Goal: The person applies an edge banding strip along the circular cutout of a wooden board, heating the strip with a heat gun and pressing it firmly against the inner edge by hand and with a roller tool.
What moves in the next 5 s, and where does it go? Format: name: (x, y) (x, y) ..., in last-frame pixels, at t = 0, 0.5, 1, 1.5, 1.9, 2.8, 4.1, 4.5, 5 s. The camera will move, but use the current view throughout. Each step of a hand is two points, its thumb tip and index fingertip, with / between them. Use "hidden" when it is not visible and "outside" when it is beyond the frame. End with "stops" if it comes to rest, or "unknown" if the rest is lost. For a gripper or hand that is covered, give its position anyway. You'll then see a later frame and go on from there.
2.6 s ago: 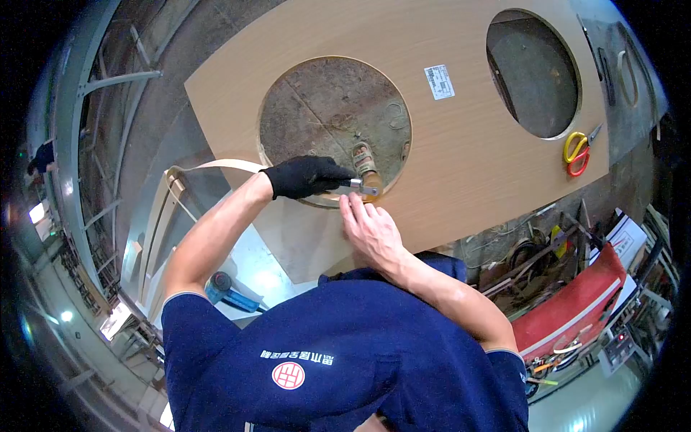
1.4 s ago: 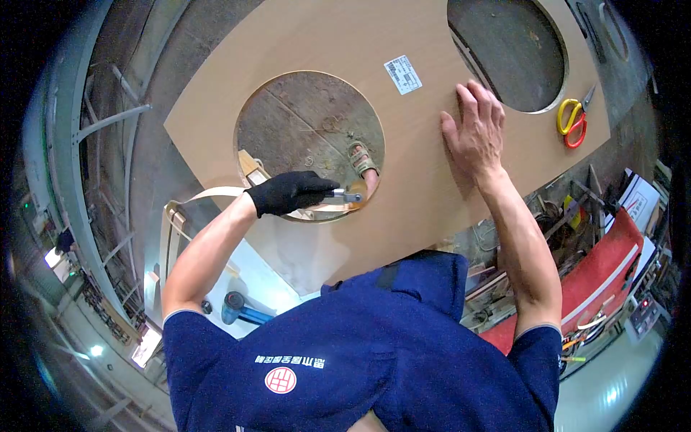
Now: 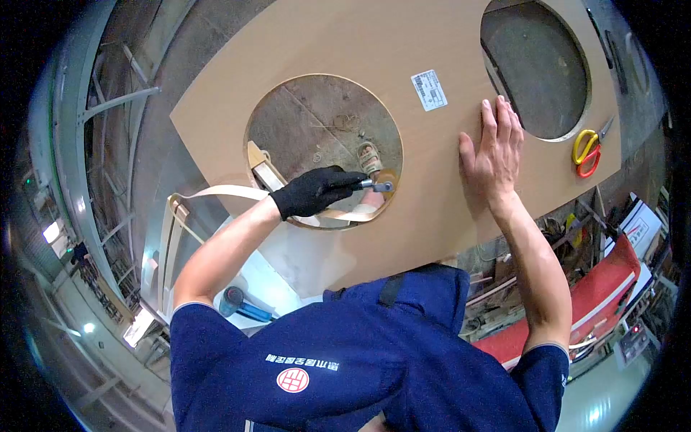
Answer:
hand roller with yellow wheel and black handle: (366, 185) (365, 138) (373, 169) (358, 198) (358, 195) (357, 191) (355, 198) (349, 205) (342, 206)
left hand: (349, 196)/(362, 179) (357, 160)/(360, 141) (353, 184)/(366, 163) (337, 201)/(358, 188) (331, 202)/(356, 190) (341, 198)/(354, 187) (336, 207)/(350, 190) (340, 207)/(349, 198) (330, 205)/(344, 200)

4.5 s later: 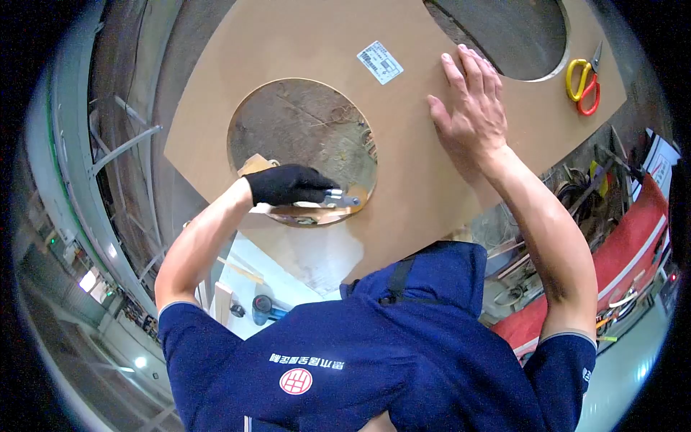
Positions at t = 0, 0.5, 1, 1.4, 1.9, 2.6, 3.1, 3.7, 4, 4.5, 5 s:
hand roller with yellow wheel and black handle: (334, 198) (327, 199) (330, 200) (335, 187) (331, 194) (332, 145) (333, 144) (313, 125) (306, 126) (204, 265) (277, 286)
left hand: (324, 202)/(335, 191) (319, 201)/(333, 193) (317, 204)/(332, 195) (327, 198)/(341, 184) (324, 200)/(338, 187) (336, 165)/(346, 149) (336, 159)/(342, 143) (326, 137)/(329, 124) (323, 133)/(326, 120) (229, 267)/(215, 257) (295, 283)/(278, 282)
right hand: (438, 98)/(447, 55) (434, 97)/(440, 52) (433, 96)/(438, 53) (434, 95)/(439, 52) (433, 95)/(438, 53) (434, 97)/(439, 53) (432, 100)/(437, 54) (434, 101)/(437, 55) (436, 101)/(437, 54) (436, 96)/(440, 55) (429, 116)/(445, 70)

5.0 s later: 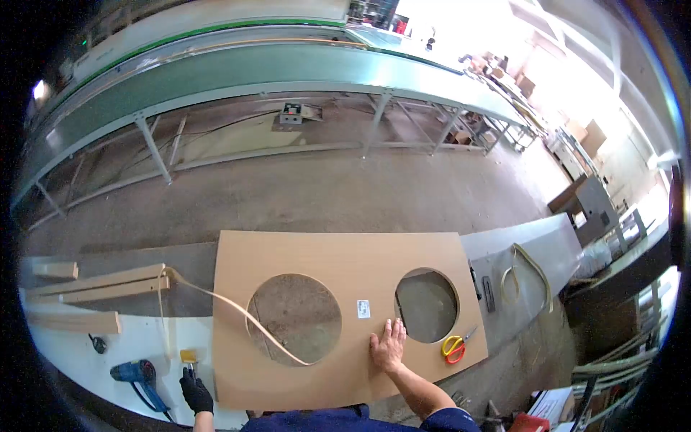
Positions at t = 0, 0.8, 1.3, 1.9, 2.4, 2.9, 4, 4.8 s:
hand roller with yellow wheel and black handle: (190, 369) (183, 385) hidden hidden hidden (185, 375) stops
beige edge banding strip: (246, 314) (246, 314) (243, 307) (247, 300) (296, 270) (280, 269) (255, 298) (254, 300)
left hand: (197, 383)/(184, 369) (196, 392)/(181, 384) (202, 280)/(193, 289) (254, 256)/(250, 244) (290, 281)/(292, 271) (273, 280)/(276, 270) (269, 363)/(273, 353) (287, 372)/(281, 362)
right hand: (373, 337)/(391, 321) (362, 330)/(375, 314) (294, 370)/(292, 350) (296, 372)/(293, 356) (294, 369)/(291, 359) (288, 368)/(284, 359) (294, 368)/(289, 358) (299, 372)/(293, 361)

